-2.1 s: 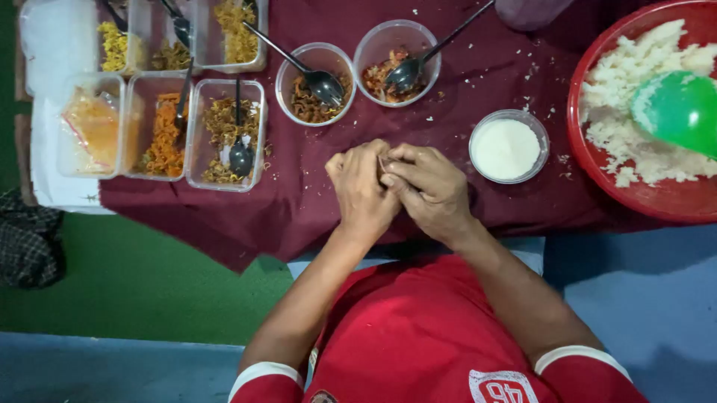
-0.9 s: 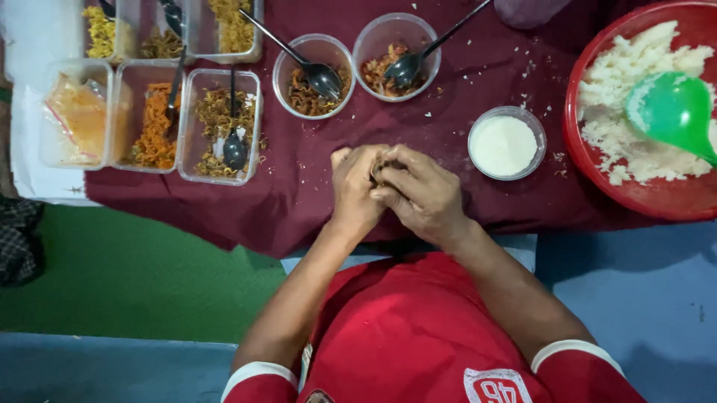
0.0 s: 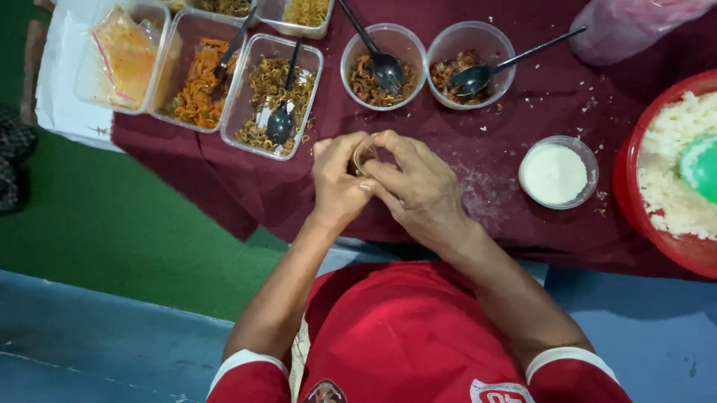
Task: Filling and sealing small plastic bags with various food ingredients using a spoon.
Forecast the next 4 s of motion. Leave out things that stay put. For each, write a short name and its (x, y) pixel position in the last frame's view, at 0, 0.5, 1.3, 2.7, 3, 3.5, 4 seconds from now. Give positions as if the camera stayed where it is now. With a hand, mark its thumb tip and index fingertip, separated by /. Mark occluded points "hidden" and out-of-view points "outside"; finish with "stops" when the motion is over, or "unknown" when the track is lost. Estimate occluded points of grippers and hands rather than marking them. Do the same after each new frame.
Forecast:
black plastic spork: (286, 98) (286, 98) (286, 98) (290, 103) (294, 110) (277, 102) (267, 100)
small clear plastic bag with round open mouth: (363, 158) (358, 164) (348, 167) (360, 166) (354, 169) (357, 168) (360, 165)
left hand: (384, 158)/(373, 146) (386, 164)/(370, 154) (368, 185)/(358, 158) (368, 157)/(363, 163) (381, 156)/(363, 161) stops
right hand: (359, 177)/(363, 164) (363, 177)/(364, 164) (349, 182)/(345, 163) (301, 73)/(308, 64) (338, 103)/(318, 104) (274, 109)/(278, 101) (262, 96)/(265, 93)

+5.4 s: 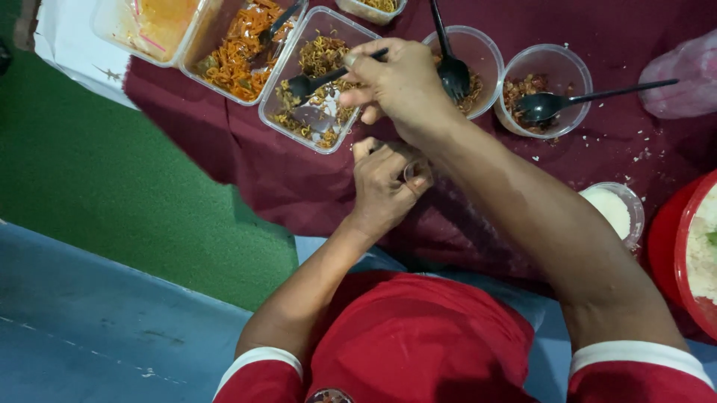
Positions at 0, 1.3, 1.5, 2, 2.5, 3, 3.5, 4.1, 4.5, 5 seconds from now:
black plastic spork: (333, 75) (505, 152) (502, 167) (489, 181) (486, 196) (487, 202) (501, 196) (506, 198) (525, 191) (354, 90)
small clear plastic bag with round open mouth: (417, 174) (415, 172) (416, 171) (414, 169) (414, 169) (431, 171) (440, 169) (439, 169) (438, 171) hidden
left hand: (423, 166)/(417, 170) (429, 164)/(416, 177) (430, 163)/(416, 174) (427, 154)/(415, 172) (424, 157)/(422, 156) (467, 174)/(439, 163) (478, 180)/(454, 157) (461, 173)/(453, 162) (455, 175)/(449, 155) (445, 179)/(433, 175)
right hand: (345, 55)/(354, 54) (549, 150)/(542, 146) (542, 167)/(537, 164) (522, 188)/(518, 185) (510, 207)/(511, 199) (504, 220)/(503, 201) (503, 210)/(511, 191) (520, 211)/(520, 209) (547, 204)/(554, 193) (367, 81)/(362, 72)

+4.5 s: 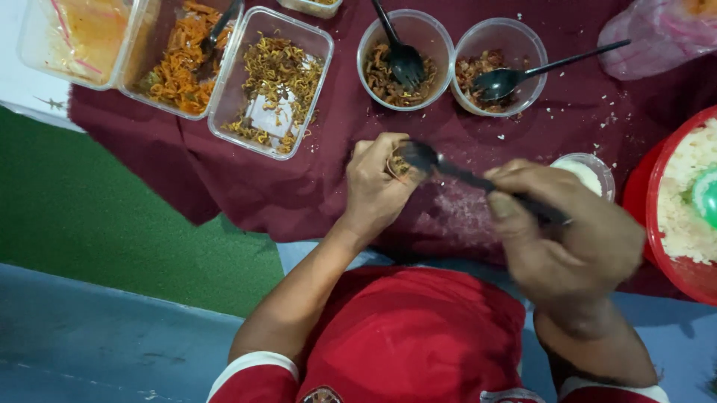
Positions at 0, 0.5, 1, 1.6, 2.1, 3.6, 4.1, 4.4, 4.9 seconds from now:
black plastic spork: (473, 180) (283, 96) (254, 85) (255, 62) (264, 78) (276, 67) (363, 61) (453, 104) (482, 144)
left hand: (418, 165)/(409, 146) (410, 171)/(397, 168) (403, 165)/(404, 161) (393, 163)/(391, 170) (399, 159)/(392, 168) (407, 154)/(396, 167) (426, 157)/(407, 157) (424, 157)/(403, 164) (415, 157)/(402, 149)
right hand: (494, 191)/(502, 179) (294, 84)/(289, 76) (247, 75)/(248, 85) (252, 44)/(258, 58) (258, 53)/(263, 65) (280, 33)/(289, 37) (387, 30)/(377, 37) (489, 84)/(484, 81) (521, 136)/(516, 133)

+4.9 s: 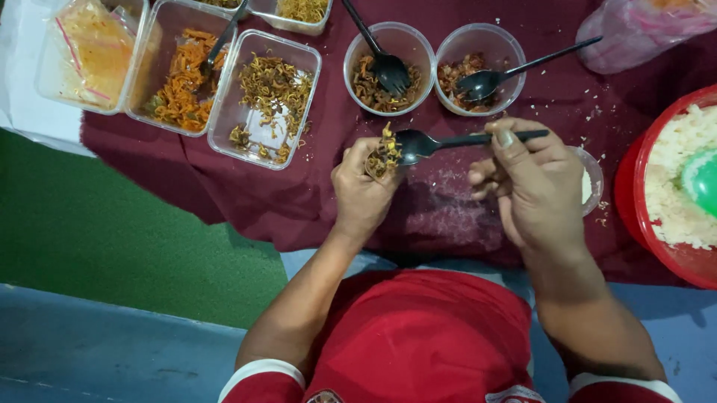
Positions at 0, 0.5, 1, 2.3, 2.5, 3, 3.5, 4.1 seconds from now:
black plastic spork: (462, 141) (456, 163) (445, 187) (433, 189) (451, 188) (340, 104) (259, 96) (255, 98)
left hand: (403, 159)/(390, 151) (387, 167)/(387, 149) (414, 161)/(391, 156) (412, 156)/(392, 159) (408, 157)/(391, 155) (392, 163)/(385, 158) (393, 163)/(380, 161) (386, 161)/(373, 175)
right hand: (497, 130)/(493, 128) (485, 166)/(482, 162) (461, 196)/(460, 183) (449, 200)/(454, 184) (472, 202)/(478, 191) (355, 102)/(352, 90) (252, 82)/(259, 94) (252, 73)/(255, 78)

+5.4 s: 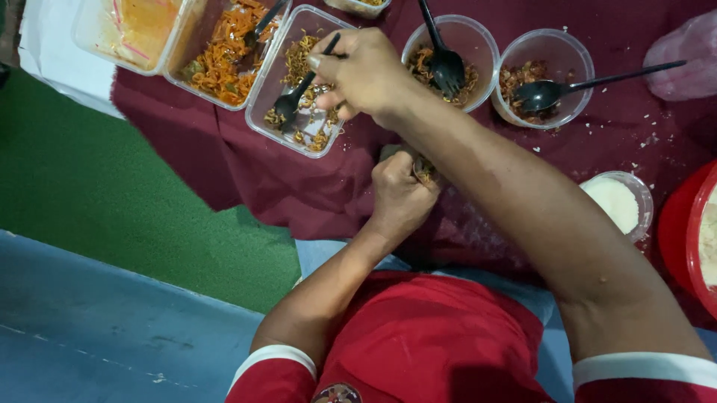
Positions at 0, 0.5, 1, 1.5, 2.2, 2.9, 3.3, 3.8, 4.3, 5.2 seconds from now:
black plastic spork: (306, 82) (308, 77) (311, 70) (380, 69) (545, 143) (522, 170) (498, 200) (490, 208) (503, 196) (486, 207)
left hand: (431, 169)/(415, 179) (438, 160)/(422, 169) (439, 161)/(426, 162) (451, 156)/(435, 157) (454, 161)/(436, 158) (448, 168)/(437, 156) (460, 167)/(439, 158) (457, 161)/(437, 156) (449, 164)/(439, 158) (461, 163)/(439, 163)
right hand: (309, 56)/(310, 61) (315, 49)/(319, 52) (322, 43)/(326, 44) (401, 42)/(404, 40) (593, 130)/(577, 130) (543, 174)/(545, 160) (492, 206)/(499, 191) (486, 223)/(490, 206) (510, 215)/(516, 201) (487, 222)/(495, 209)

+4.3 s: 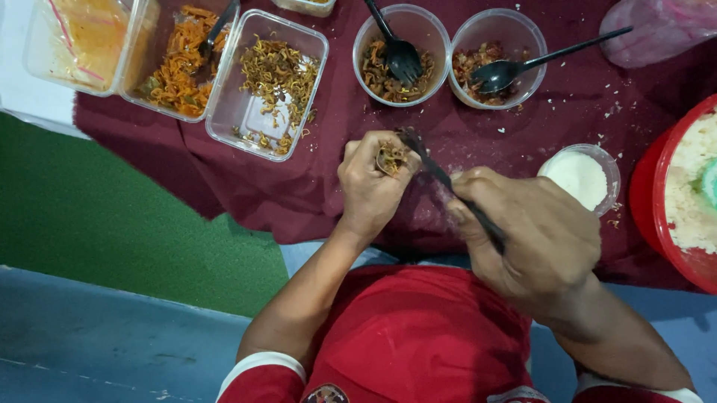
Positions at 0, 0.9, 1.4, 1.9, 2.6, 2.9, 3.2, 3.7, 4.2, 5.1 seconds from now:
black plastic spork: (447, 182) (435, 195) (457, 192) (453, 174) (310, 56) (283, 68) (275, 71) (262, 66) (257, 79) (255, 83)
left hand: (412, 155)/(399, 149) (422, 152)/(399, 155) (419, 153)/(400, 150) (409, 158)/(397, 147) (402, 156)/(384, 165) (409, 154)/(387, 163) (395, 152)/(385, 165) (402, 151)/(382, 167) (401, 153)/(376, 173) (402, 156)/(387, 162)
right hand: (455, 201)/(460, 186) (438, 209)/(444, 196) (475, 208)/(481, 192) (474, 181)/(482, 166) (317, 49)/(316, 46) (284, 57)/(287, 57) (272, 59)/(277, 66) (259, 48)/(263, 58) (256, 58)/(261, 58) (253, 59)/(260, 61)

